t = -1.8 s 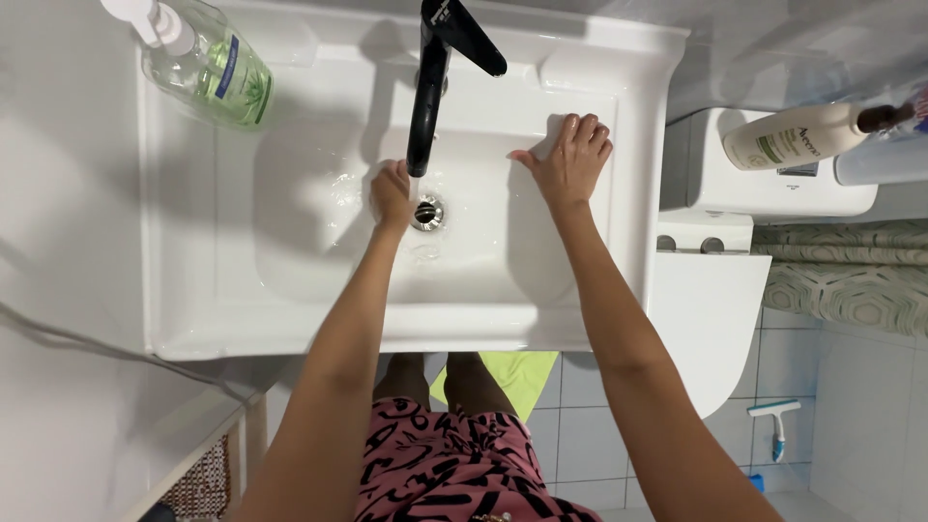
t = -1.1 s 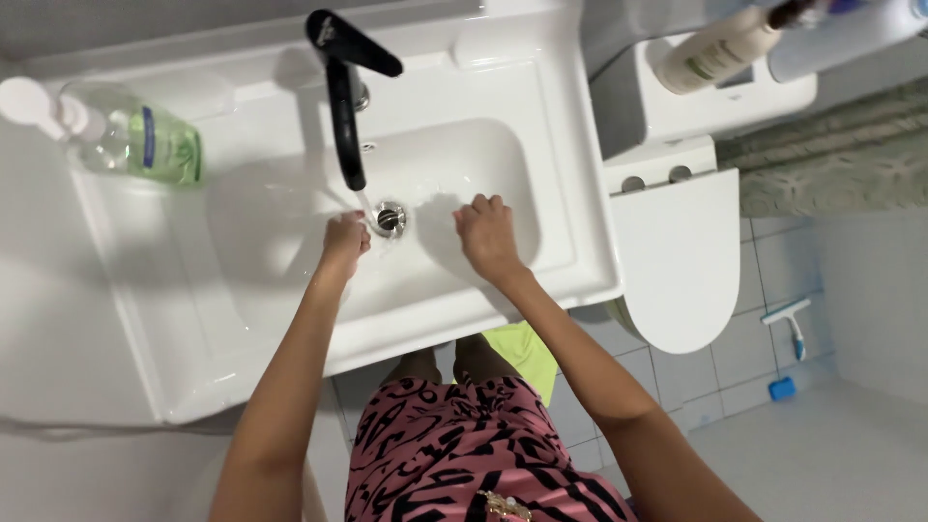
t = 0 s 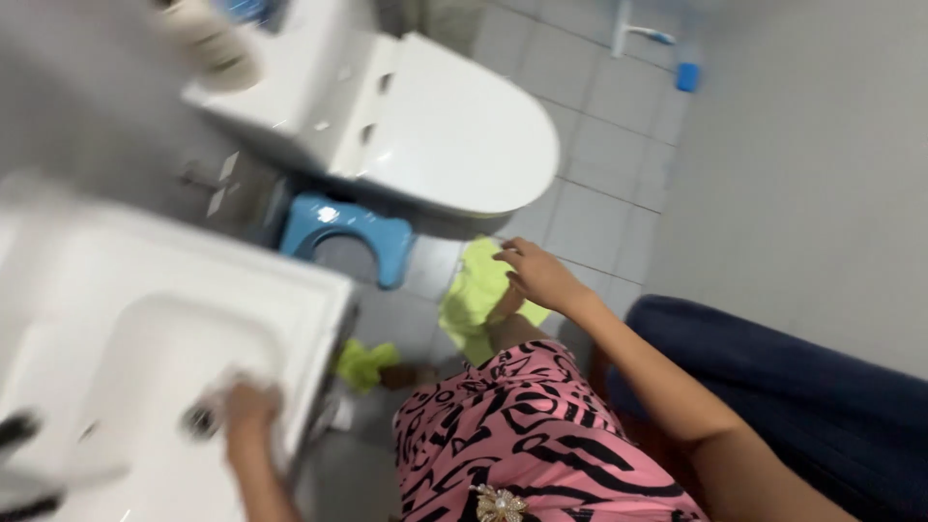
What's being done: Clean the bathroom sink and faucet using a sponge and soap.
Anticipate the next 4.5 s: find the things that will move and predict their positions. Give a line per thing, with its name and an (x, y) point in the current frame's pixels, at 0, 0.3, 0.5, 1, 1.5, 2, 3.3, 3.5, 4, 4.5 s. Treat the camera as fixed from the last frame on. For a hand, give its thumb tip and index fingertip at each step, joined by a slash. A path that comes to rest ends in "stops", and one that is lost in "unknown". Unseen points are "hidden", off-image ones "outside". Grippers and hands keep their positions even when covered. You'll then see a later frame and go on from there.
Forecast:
blue sponge: (687, 77) (687, 77) (687, 77) (687, 77) (687, 77) (533, 141) (124, 167) outside outside outside
left hand: (268, 378)/(233, 373) (302, 372)/(278, 393) (421, 286)/(402, 295) (489, 236)/(480, 239) (510, 177)/(508, 174) (512, 172)/(514, 173) (174, 200)/(204, 177) outside/(2, 333) (76, 317)/(46, 336) (105, 309)/(97, 306)
right hand: (504, 279)/(491, 257) (560, 248)/(555, 232) (547, 224)/(541, 211) (552, 235)/(548, 225) (555, 228)/(549, 223) (562, 230)/(557, 227) (408, 154)/(388, 149) (343, 206)/(323, 199) (262, 258)/(245, 256) (281, 237)/(260, 237)

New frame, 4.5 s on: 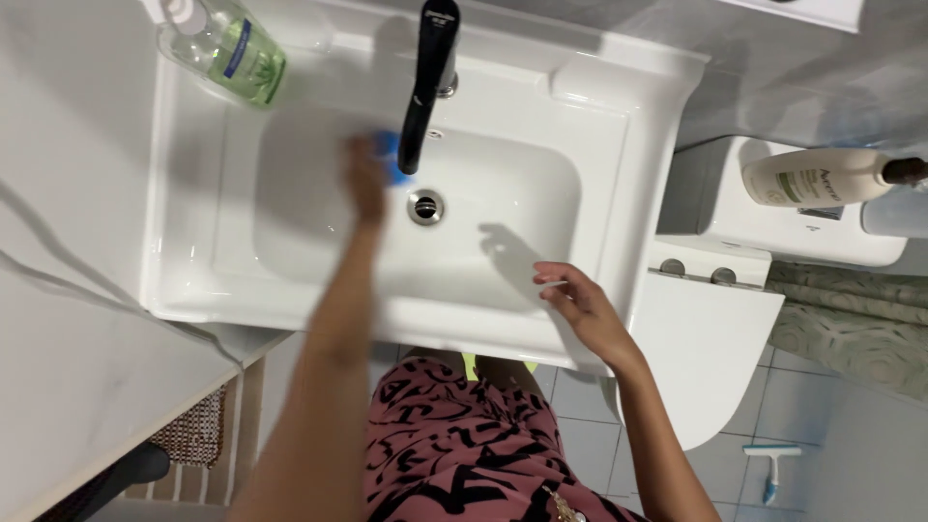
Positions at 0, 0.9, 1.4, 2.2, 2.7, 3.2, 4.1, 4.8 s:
blue sponge: (389, 157) (472, 120) (575, 169) (415, 147) (513, 168) (540, 170) (525, 290) (339, 240)
left hand: (396, 150)/(394, 142) (461, 113)/(461, 113) (539, 187)/(555, 177) (413, 164)/(412, 147) (486, 181)/(495, 171) (516, 170)/(518, 155) (506, 290)/(512, 286) (359, 234)/(359, 232)
right hand: (546, 293)/(534, 273) (564, 297)/(557, 278) (564, 304)/(557, 283) (577, 305)/(572, 283) (566, 307)/(561, 284) (560, 305)/(554, 282) (565, 307)/(561, 284) (574, 308)/(569, 285)

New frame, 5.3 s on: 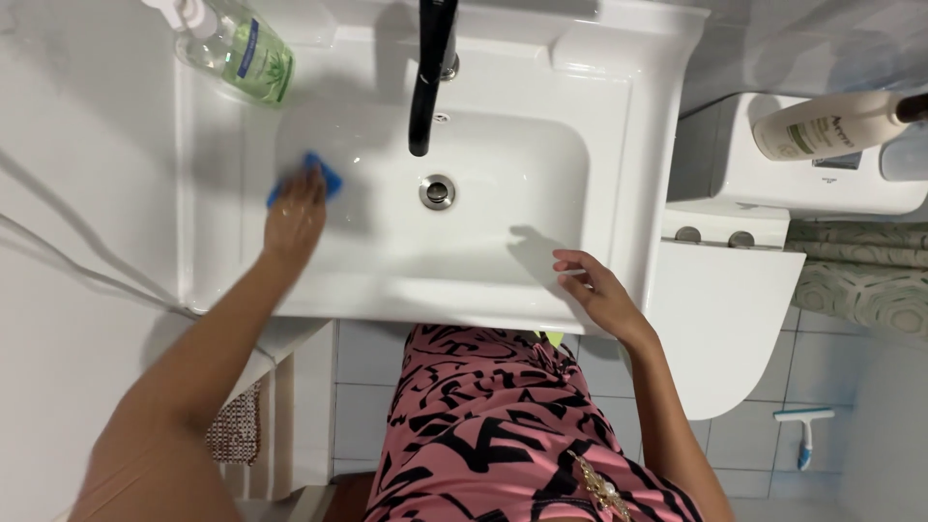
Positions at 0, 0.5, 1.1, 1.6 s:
blue sponge: (307, 181) (390, 231) (522, 237) (552, 222)
left hand: (317, 198)/(320, 177) (378, 239)/(386, 220) (507, 245)/(520, 222) (543, 232)/(552, 217)
right hand: (561, 279)/(554, 258) (519, 265)/(513, 246) (548, 279)/(544, 259) (554, 283)/(550, 263)

